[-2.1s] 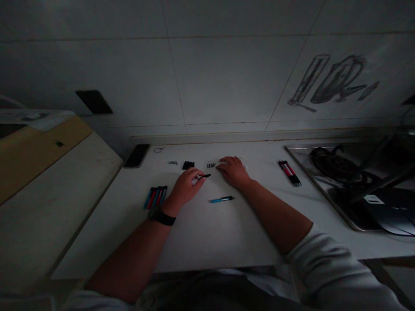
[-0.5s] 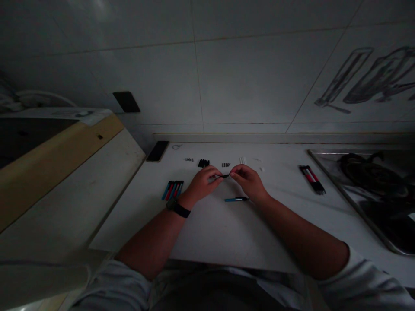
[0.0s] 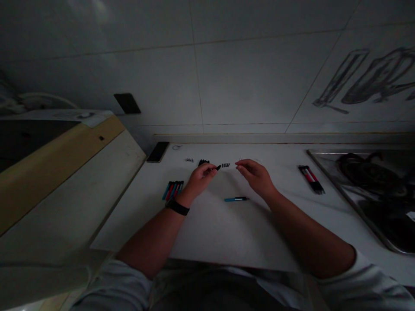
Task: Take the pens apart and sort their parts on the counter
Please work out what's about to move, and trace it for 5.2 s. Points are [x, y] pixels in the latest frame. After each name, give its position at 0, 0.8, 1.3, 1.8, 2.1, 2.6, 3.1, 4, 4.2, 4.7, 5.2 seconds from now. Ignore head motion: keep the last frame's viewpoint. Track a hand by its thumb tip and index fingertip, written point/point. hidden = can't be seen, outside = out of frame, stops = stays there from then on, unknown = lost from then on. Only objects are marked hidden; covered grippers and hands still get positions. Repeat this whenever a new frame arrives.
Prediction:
right hand: [237, 167]/[236, 166] [243, 174]/[239, 174] [242, 175]/[238, 173] [243, 173]/[241, 170] [251, 170]/[247, 168] [252, 173]/[248, 173] [245, 179]/[244, 179] [243, 175]/[245, 171] [243, 174]/[244, 170] [249, 175]/[245, 176] [238, 173]/[235, 174]

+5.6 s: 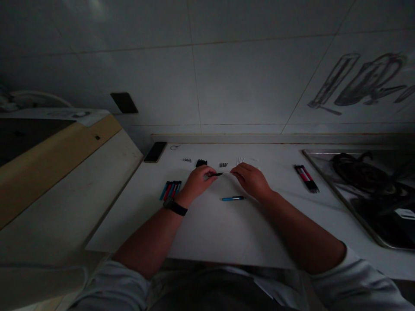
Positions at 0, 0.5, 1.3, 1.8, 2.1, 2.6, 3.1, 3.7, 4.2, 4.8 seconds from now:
black pen grip section: [218, 175] [218, 174] [219, 174] [215, 170] [213, 168] [212, 166] [214, 169] [218, 174] stops
blue pen barrel: [233, 198] [233, 198] [233, 198] [233, 198] [232, 197] [239, 168] [238, 169] [231, 175] stops
left hand: [216, 177]/[216, 175] [217, 178]/[216, 176] [217, 177]/[217, 175] [213, 173]/[213, 170] [211, 171]/[211, 169] [210, 170]/[210, 167] [212, 172]/[212, 169] [217, 176]/[218, 174] [217, 177]/[217, 178] [216, 174]/[216, 177]
right hand: [233, 173]/[230, 174] [233, 174]/[229, 175] [234, 173]/[232, 172] [234, 174]/[234, 172] [231, 200]/[230, 199] [237, 169]/[236, 169] [237, 170]/[234, 170] [232, 177]/[229, 175] stops

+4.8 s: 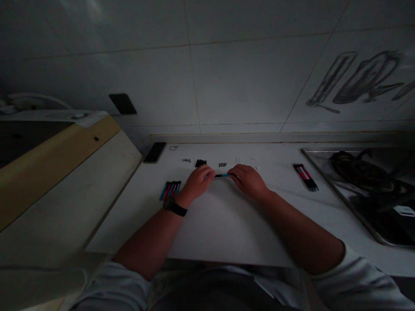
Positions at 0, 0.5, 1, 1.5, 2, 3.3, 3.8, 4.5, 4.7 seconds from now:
black pen grip section: [217, 175] [217, 176] [218, 176] [218, 176] [219, 176] [222, 176] [241, 182] stops
blue pen barrel: [229, 175] [229, 175] [229, 175] [229, 175] [229, 175] [231, 170] [244, 167] stops
right hand: [230, 175]/[227, 175] [230, 175]/[227, 175] [230, 175]/[227, 175] [230, 175]/[227, 175] [230, 176]/[227, 176] [236, 166]/[236, 165] [243, 159]/[245, 155] stops

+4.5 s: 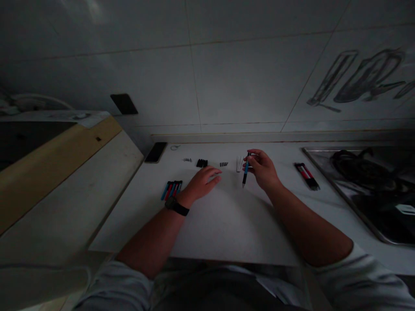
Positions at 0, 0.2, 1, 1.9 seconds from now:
black pen grip section: [244, 179] [245, 180] [289, 164] hidden
blue pen barrel: [247, 164] [247, 165] [298, 148] hidden
right hand: [247, 157]/[249, 153] [247, 157]/[248, 153] [301, 139]/[303, 135] [286, 165]/[291, 161]

